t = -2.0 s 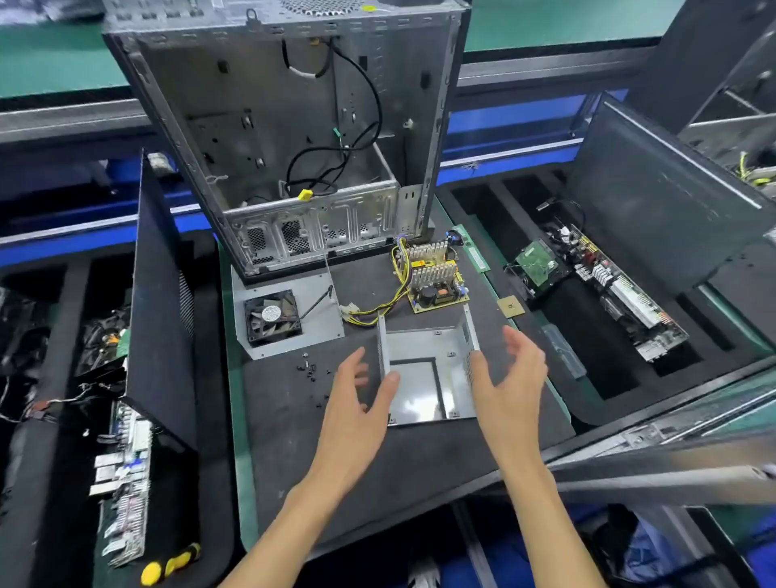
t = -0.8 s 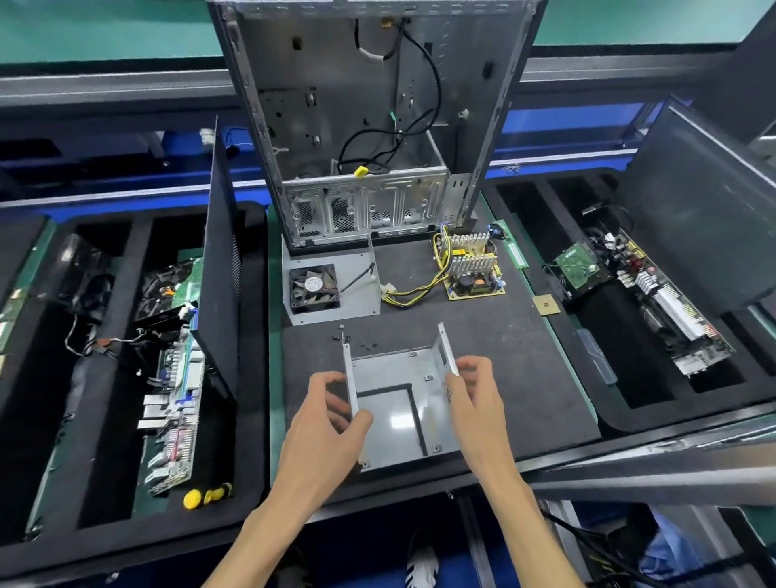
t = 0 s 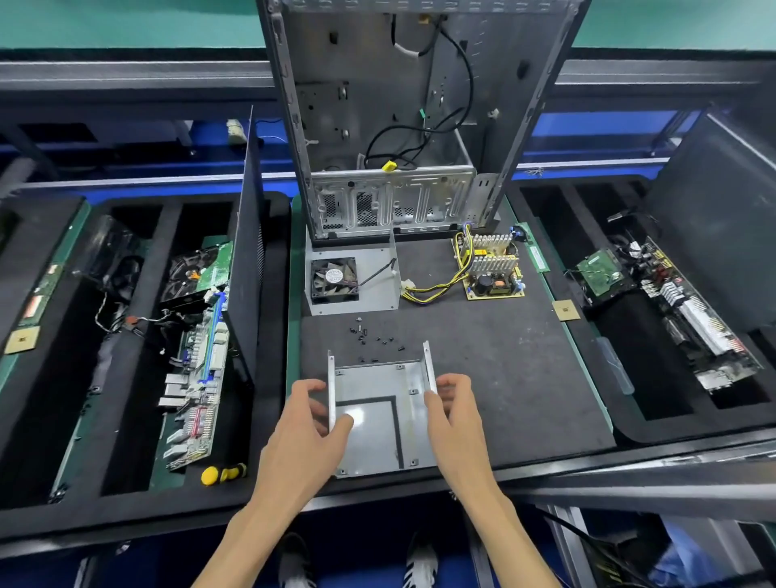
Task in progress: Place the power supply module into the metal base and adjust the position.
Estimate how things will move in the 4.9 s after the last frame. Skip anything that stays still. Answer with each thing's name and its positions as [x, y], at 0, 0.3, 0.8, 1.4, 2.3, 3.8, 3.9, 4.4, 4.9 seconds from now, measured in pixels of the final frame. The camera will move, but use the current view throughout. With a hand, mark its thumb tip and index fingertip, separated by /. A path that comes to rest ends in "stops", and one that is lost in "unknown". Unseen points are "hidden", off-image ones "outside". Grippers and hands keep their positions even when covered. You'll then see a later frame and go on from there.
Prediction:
power supply circuit board with wires: [491, 265] [491, 265] [491, 265] [492, 262] [499, 269] [402, 380] [398, 386] [385, 393] [387, 398]
left hand: [348, 412]/[325, 385] [377, 355]/[362, 338] [439, 298]/[433, 285] [466, 283]/[451, 260] [495, 215]/[482, 227] [284, 304]/[302, 320] [286, 324]/[297, 344] [386, 409]/[361, 324] [385, 409]/[379, 344]
right hand: [429, 391]/[431, 384] [459, 347]/[462, 349] [478, 296]/[500, 282] [495, 270]/[503, 257] [504, 272]/[517, 281] [407, 347]/[432, 347] [403, 356]/[429, 361] [392, 360]/[420, 364] [388, 364]/[410, 374]

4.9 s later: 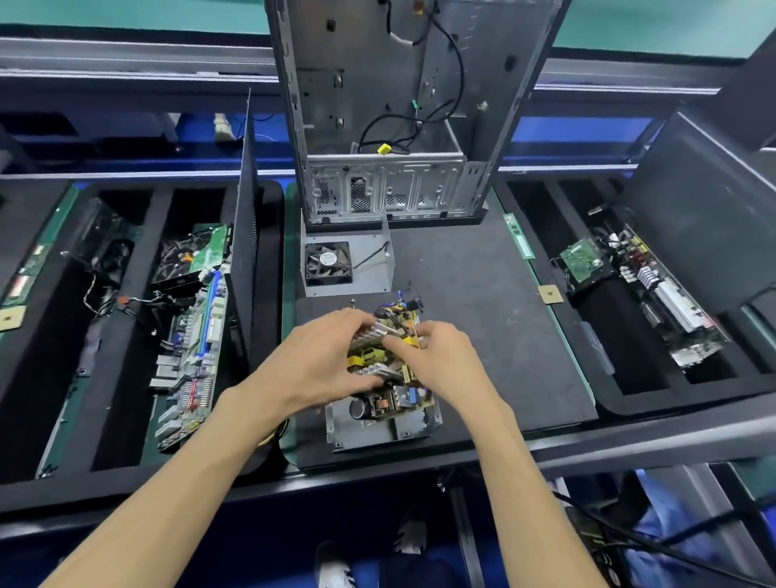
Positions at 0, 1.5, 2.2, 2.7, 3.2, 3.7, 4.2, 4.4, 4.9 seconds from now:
U-shaped silver metal base: [378, 406] [378, 406] [378, 406] [378, 406] [378, 391] stops
power supply circuit board with wires: [383, 367] [376, 386] [374, 389] [376, 387] [374, 388] [374, 390] [370, 391] stops
left hand: [382, 376]/[375, 315] [413, 347]/[418, 297] [398, 330]/[405, 319] [389, 316]/[381, 306] [388, 383]/[378, 341] [376, 396]/[377, 348] [374, 396]/[370, 353] [371, 395]/[368, 354] [372, 400]/[366, 360]
right hand: [384, 334]/[404, 346] [413, 344]/[423, 326] [413, 343]/[430, 321] [414, 342]/[426, 324] [412, 332]/[416, 310] [410, 336]/[413, 312] stops

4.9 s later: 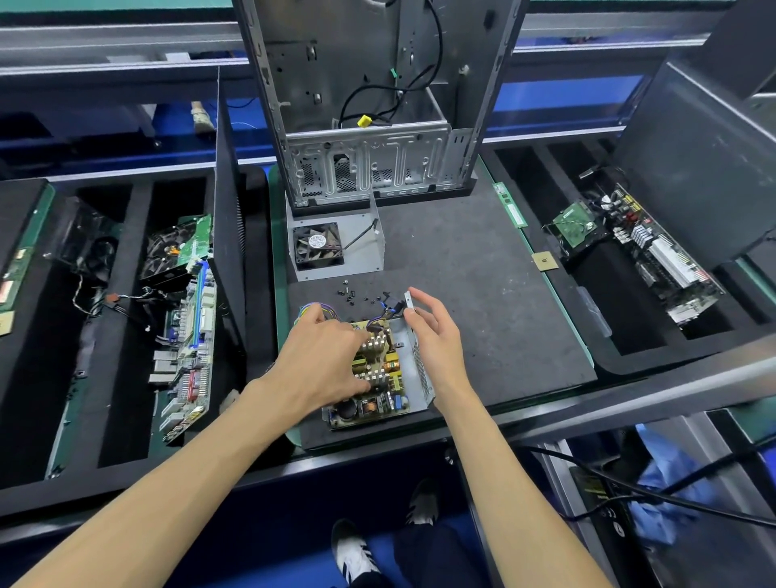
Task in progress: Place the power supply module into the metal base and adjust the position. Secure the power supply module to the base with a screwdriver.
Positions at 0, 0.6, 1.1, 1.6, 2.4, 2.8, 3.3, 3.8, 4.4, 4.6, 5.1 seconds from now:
yellow and black screwdriver: [215, 433] [215, 433] [215, 433] [215, 433] [215, 433] [215, 433] [215, 433] [215, 433] [215, 435] [218, 432] [333, 286]
left hand: [370, 378]/[362, 340] [369, 379]/[366, 331] [295, 307]/[306, 291] [284, 336]/[295, 331] [379, 395]/[376, 328] [366, 380]/[373, 330] [366, 375]/[369, 322] [217, 326]/[247, 316] [139, 436]/[171, 428] [144, 432]/[178, 421] [285, 311]/[311, 309]
right hand: [407, 312]/[406, 291] [406, 312]/[406, 291] [405, 310]/[404, 293] [405, 310]/[403, 294] [406, 313]/[405, 294] [406, 311]/[404, 293] [400, 306]/[399, 290] [282, 306]/[279, 310] [213, 452]/[207, 433] [210, 445]/[214, 428] [340, 256]/[338, 267]

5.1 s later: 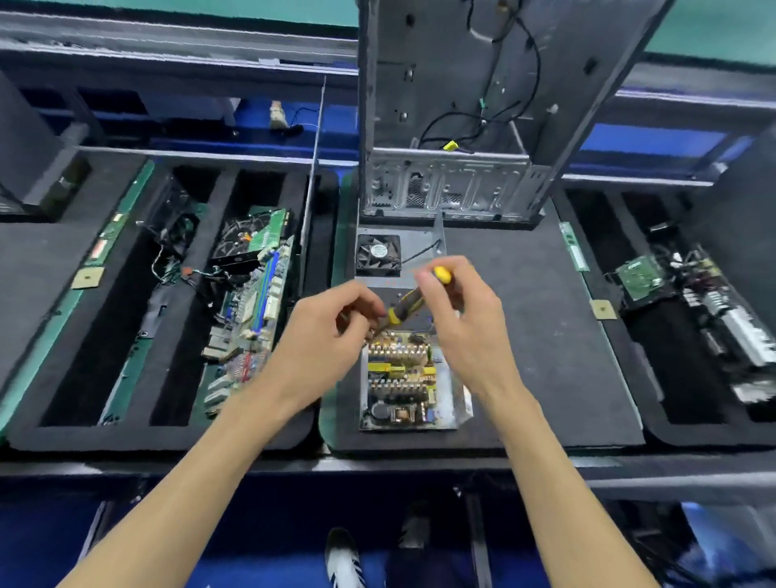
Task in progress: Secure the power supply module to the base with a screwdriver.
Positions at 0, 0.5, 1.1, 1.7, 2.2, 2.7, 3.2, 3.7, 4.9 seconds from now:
yellow and black screwdriver: [410, 302] [494, 274] [492, 272] [485, 273] [477, 289] [479, 325] [499, 342] [503, 403] [476, 419]
small black screw: hidden hidden hidden [430, 264] [416, 282] [415, 318] [417, 328] [445, 431] [443, 446]
left hand: [355, 315]/[382, 318] [405, 298]/[414, 301] [411, 305]/[415, 311] [424, 269]/[430, 269] [410, 285]/[414, 280] [410, 320]/[414, 312] [411, 339]/[415, 318] [400, 418]/[411, 404] [400, 413]/[408, 408]
right hand: [421, 274]/[418, 285] [540, 253]/[522, 262] [532, 255]/[517, 261] [530, 262]/[513, 268] [524, 279]/[507, 285] [532, 316]/[502, 317] [559, 332]/[525, 339] [544, 373]/[524, 388] [477, 404]/[475, 406]

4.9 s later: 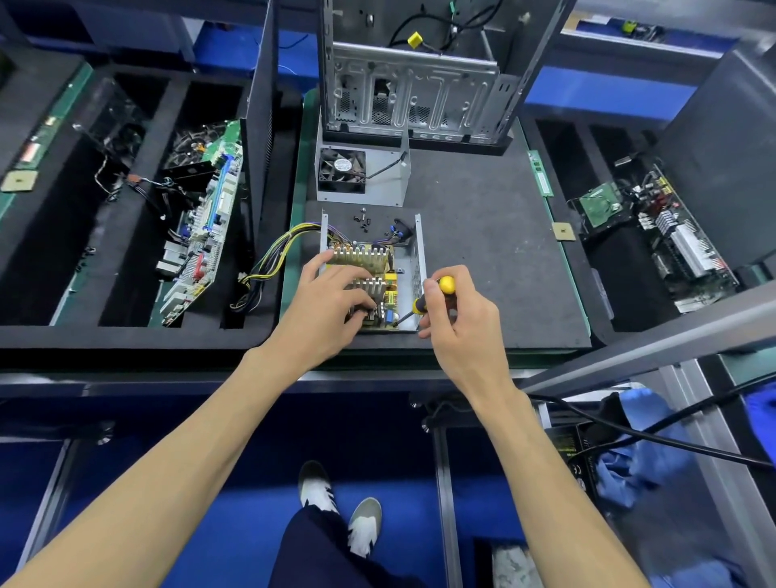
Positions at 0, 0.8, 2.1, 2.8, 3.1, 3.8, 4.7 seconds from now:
yellow and black screwdriver: [428, 299] [423, 290] [409, 275] [416, 279] stops
left hand: [358, 313]/[366, 308] [360, 314]/[367, 308] [430, 269]/[394, 264] [437, 272]/[392, 272] [435, 290]/[411, 268] [425, 280]/[407, 271] [436, 291]/[417, 273]
right hand: [428, 281]/[427, 288] [401, 281]/[419, 291] [393, 298]/[394, 292] [398, 298]/[401, 296] [407, 298]/[407, 299] [404, 300]/[404, 304] [416, 306]/[401, 308]

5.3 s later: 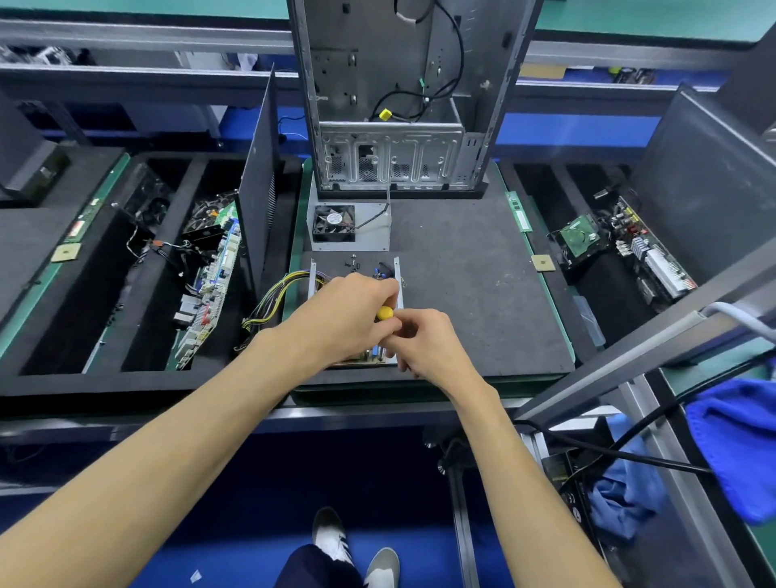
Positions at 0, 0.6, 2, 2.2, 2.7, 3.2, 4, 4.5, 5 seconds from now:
yellow and black screwdriver: [386, 315] [423, 265] [428, 220] [433, 215] [410, 220] [411, 243] [393, 263] [393, 271] [392, 275]
small black screw: hidden hidden [373, 238] [380, 227] [355, 235] [349, 252] [329, 268] [330, 278] [325, 294]
left hand: [400, 316]/[386, 310] [334, 259]/[345, 260] [364, 239]/[375, 234] [364, 231]/[375, 229] [347, 238]/[352, 236] [340, 257]/[344, 255] [324, 273]/[324, 265] [323, 287]/[327, 276] [298, 296]/[300, 284]
right hand: [373, 328]/[375, 338] [437, 237]/[421, 256] [442, 201]/[429, 211] [450, 198]/[435, 205] [429, 203]/[412, 210] [433, 225]/[411, 232] [416, 247]/[393, 253] [416, 254]/[393, 260] [414, 251]/[392, 263]

